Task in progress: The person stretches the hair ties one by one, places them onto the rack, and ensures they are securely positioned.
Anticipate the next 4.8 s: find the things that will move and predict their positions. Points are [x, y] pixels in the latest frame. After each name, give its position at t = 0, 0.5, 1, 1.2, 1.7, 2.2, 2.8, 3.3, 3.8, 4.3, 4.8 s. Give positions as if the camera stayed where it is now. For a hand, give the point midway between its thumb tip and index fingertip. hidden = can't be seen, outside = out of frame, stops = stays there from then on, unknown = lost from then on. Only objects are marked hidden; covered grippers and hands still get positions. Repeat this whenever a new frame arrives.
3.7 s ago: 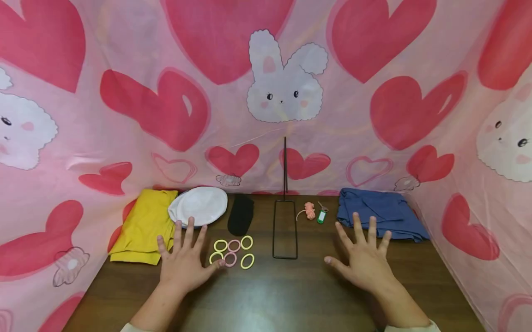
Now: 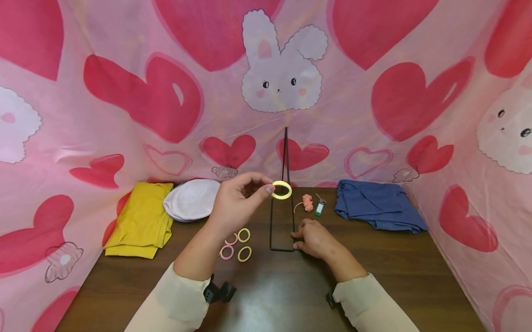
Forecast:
yellow hair tie: [281, 190] [283, 182] [284, 169] [285, 162] [284, 147] [282, 138] stops
left hand: [272, 187] [275, 180] [276, 170] [277, 164] [277, 151] [277, 141] [266, 151] [239, 206] [228, 231] [227, 238] [227, 240]

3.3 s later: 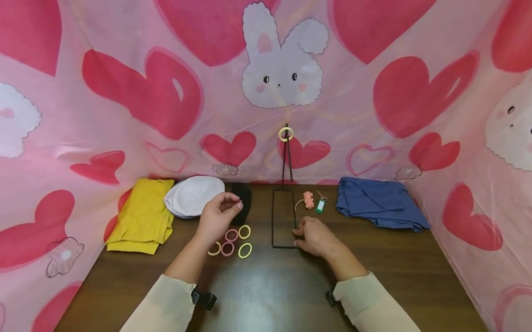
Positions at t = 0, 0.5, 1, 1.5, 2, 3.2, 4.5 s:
pink hair tie: [231, 235] [231, 235] [231, 235] [233, 233] [234, 226] [264, 195] [286, 175]
left hand: [239, 203] [228, 228] [227, 235] [228, 237] [227, 229] [257, 198] [279, 177]

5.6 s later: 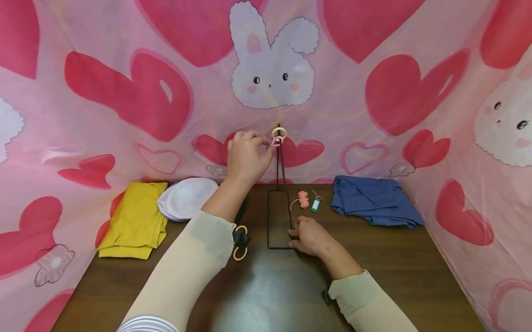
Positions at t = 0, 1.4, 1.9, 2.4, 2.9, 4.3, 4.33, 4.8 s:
yellow hair tie: [241, 231] [241, 231] [241, 231] [241, 231] [241, 231] [245, 220] [245, 220] [254, 209]
left hand: [272, 144] [256, 178] [250, 212] [242, 229] [239, 234] [242, 223] [242, 222] [250, 210]

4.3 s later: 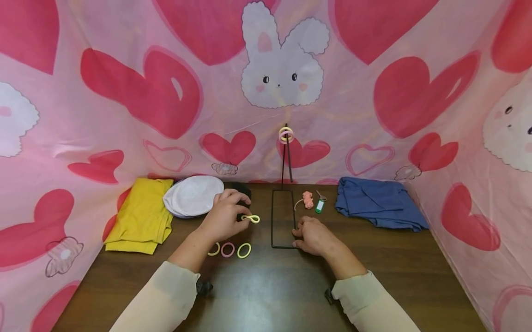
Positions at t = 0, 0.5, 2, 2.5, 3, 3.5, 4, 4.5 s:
yellow hair tie: [251, 219] [260, 207] [285, 180] [284, 169] [284, 150] [283, 138] stops
left hand: [248, 220] [257, 208] [279, 179] [278, 170] [278, 151] [279, 137] [276, 142] [267, 171]

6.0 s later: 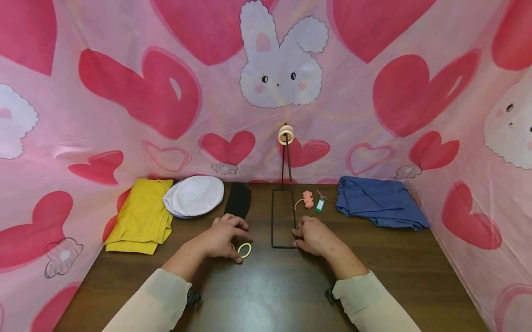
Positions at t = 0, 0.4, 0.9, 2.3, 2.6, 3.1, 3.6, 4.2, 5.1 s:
yellow hair tie: [244, 250] [245, 248] [248, 238] [276, 197] [282, 187] [284, 178] [284, 162] [284, 145] [283, 140]
left hand: [246, 254] [244, 254] [248, 243] [273, 196] [278, 186] [280, 177] [280, 161] [281, 145] [281, 138]

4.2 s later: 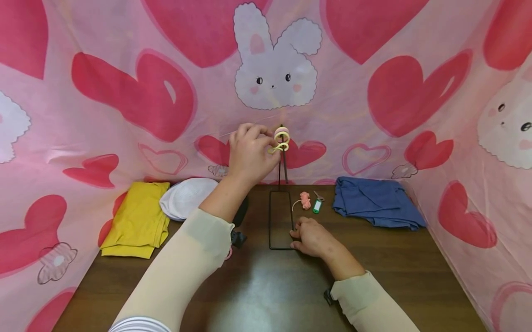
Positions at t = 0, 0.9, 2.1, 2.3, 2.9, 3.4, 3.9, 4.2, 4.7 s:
yellow hair tie: [210, 252] [210, 252] [210, 252] [210, 252] [210, 252] [210, 252] [210, 250] [216, 244] [233, 230]
left hand: [277, 147] [277, 139] [255, 201] [252, 216] [225, 246] [210, 250] [208, 248] [214, 243] [230, 227]

